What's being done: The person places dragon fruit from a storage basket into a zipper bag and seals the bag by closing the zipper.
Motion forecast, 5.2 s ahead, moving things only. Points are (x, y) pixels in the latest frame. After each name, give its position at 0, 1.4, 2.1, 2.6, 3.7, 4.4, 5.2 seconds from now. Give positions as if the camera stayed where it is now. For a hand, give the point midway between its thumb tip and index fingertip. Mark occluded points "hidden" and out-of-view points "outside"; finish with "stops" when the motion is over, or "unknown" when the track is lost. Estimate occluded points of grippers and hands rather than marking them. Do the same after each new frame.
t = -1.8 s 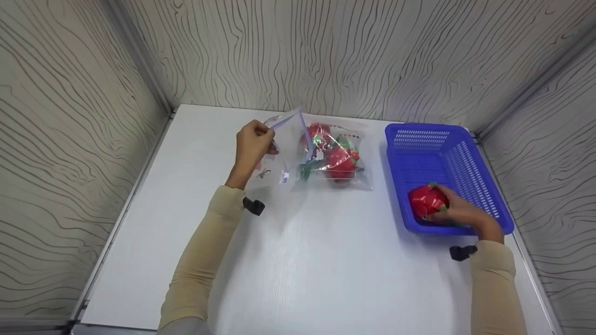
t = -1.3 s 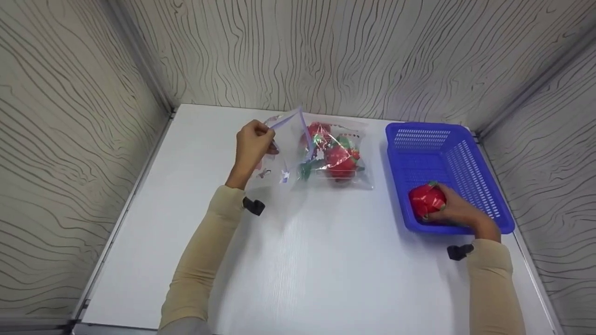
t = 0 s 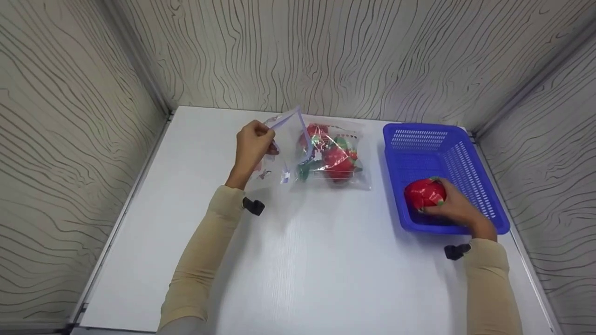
red dragon fruit: (425, 195) (423, 182) (420, 175) (417, 168) (404, 158) (394, 152) (382, 146)
right hand: (432, 202) (432, 188) (429, 181) (426, 175) (412, 166) (403, 160) (389, 153)

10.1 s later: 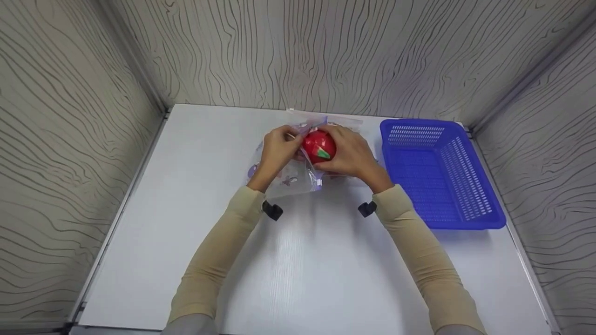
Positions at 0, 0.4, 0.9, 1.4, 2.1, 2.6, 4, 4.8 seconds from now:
red dragon fruit: (319, 147) (317, 149) (315, 151) (312, 154) (305, 163) (301, 171) (296, 180) (296, 182)
right hand: (324, 155) (321, 158) (319, 160) (315, 161) (313, 164) (314, 173) (318, 184) (326, 179)

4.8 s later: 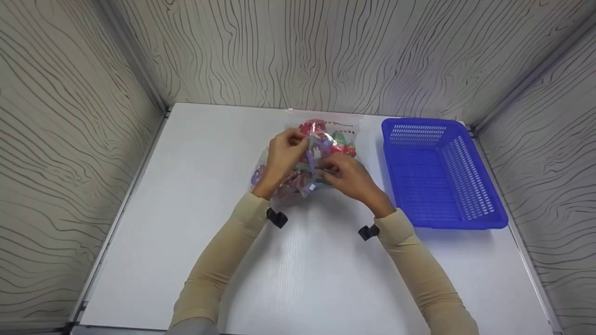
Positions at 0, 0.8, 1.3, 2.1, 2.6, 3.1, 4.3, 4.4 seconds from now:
left hand: (315, 148) (320, 154) (316, 147) (337, 144) (338, 149) (333, 152) (313, 144) (312, 144)
right hand: (327, 179) (323, 204) (321, 208) (325, 211) (327, 213) (330, 212) (346, 196) (347, 195)

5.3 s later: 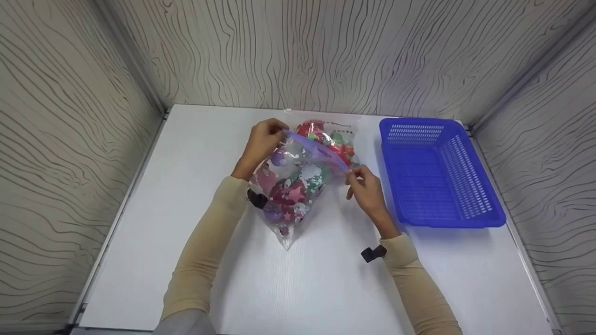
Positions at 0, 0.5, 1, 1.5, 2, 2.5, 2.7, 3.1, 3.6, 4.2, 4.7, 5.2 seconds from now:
red dragon fruit: (292, 194) (294, 196) (303, 193) (308, 189) (309, 186) (309, 185) (309, 186) (305, 188) stops
patterned zipper bag with purple seal: (298, 181) (302, 178) (309, 171) (313, 169) stops
left hand: (293, 139) (285, 136) (277, 133) (271, 137) (270, 138) (271, 140) (271, 140) (271, 141) (278, 126) (328, 116) (363, 120) (373, 136)
right hand: (354, 182) (362, 171) (374, 159) (379, 153) (383, 148) (382, 147) (380, 148) (377, 148) stops

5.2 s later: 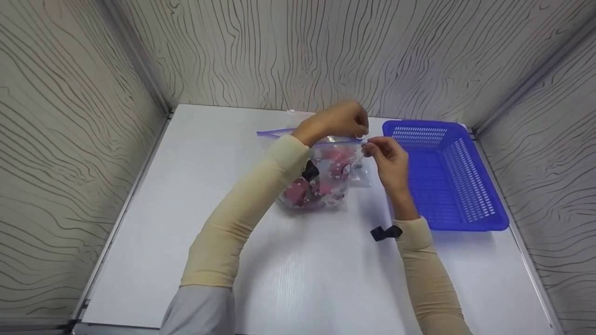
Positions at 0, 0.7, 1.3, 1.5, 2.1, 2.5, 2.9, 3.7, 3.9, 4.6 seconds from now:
left hand: (374, 140) (373, 148) (372, 147) (371, 149) (364, 149) (353, 147) (350, 147) (337, 147) (332, 147) (326, 147)

